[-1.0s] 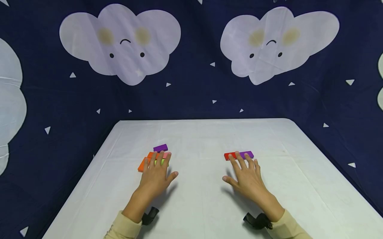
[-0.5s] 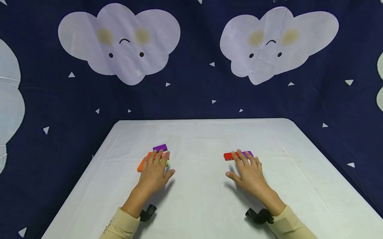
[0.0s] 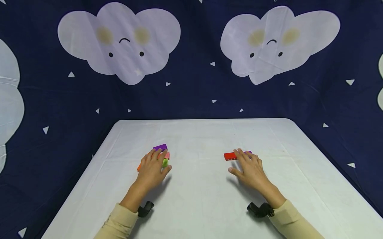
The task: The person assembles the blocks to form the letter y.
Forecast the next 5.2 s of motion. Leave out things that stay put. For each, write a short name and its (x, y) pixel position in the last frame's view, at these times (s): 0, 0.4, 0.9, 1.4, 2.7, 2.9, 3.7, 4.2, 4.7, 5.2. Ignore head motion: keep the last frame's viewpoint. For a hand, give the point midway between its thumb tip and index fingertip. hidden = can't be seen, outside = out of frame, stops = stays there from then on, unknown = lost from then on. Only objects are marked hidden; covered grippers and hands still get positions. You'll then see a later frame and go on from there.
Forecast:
left hand: (169, 159) (168, 157) (166, 156) (167, 155) (169, 154) (168, 154) (168, 155) (168, 155) (170, 154) (175, 154)

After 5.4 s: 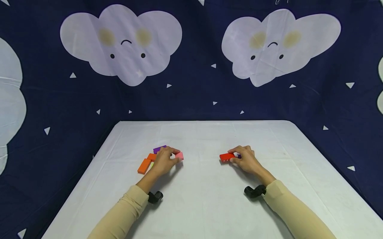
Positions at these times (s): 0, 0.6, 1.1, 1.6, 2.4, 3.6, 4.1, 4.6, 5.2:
pink block: (179, 156) (190, 160) (196, 162) (198, 163) (200, 165) (202, 167) stops
red block: (227, 157) (223, 158) (219, 159) (216, 160) (212, 162) stops
left hand: (180, 156) (192, 162) (197, 163) (199, 165) (201, 167) stops
right hand: (230, 157) (225, 157) (222, 158) (219, 159) (215, 161) stops

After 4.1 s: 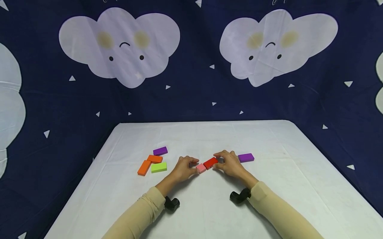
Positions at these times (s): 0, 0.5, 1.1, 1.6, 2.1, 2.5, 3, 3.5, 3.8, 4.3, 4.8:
left hand: (199, 167) (200, 168) (201, 169) (202, 169) (203, 169) (203, 170) (202, 165) (205, 162) (207, 163) stops
right hand: (214, 161) (214, 162) (213, 161) (212, 160) (211, 159) (211, 159) (215, 157) (223, 158) (225, 157) (231, 156) (238, 153)

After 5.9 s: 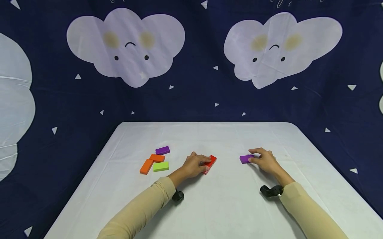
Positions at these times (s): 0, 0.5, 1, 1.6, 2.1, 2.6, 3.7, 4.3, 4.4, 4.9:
purple block: (247, 159) (248, 159) (247, 158) (240, 153) (232, 151) (227, 151) (221, 153) stops
right hand: (250, 155) (251, 158) (250, 156) (243, 152) (235, 150) (229, 150) (223, 152) stops

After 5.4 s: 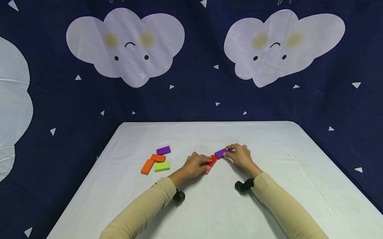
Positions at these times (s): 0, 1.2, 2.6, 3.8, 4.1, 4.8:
left hand: (212, 165) (212, 165) (212, 165) (201, 162) (197, 162) (183, 160)
right hand: (226, 151) (223, 150) (222, 149) (215, 154) (214, 156) (212, 159)

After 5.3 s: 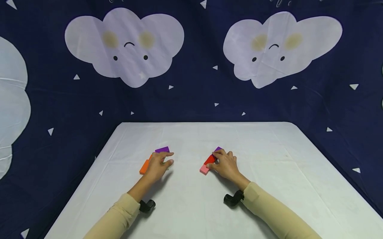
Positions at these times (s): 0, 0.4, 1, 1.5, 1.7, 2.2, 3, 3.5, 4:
orange block: (145, 167) (145, 167) (145, 167) (146, 166) (146, 166) (145, 164) (161, 159) (175, 160) (186, 162)
left hand: (174, 157) (158, 158) (148, 162) (146, 167) (146, 167) (144, 164) (161, 158) (175, 160) (186, 160)

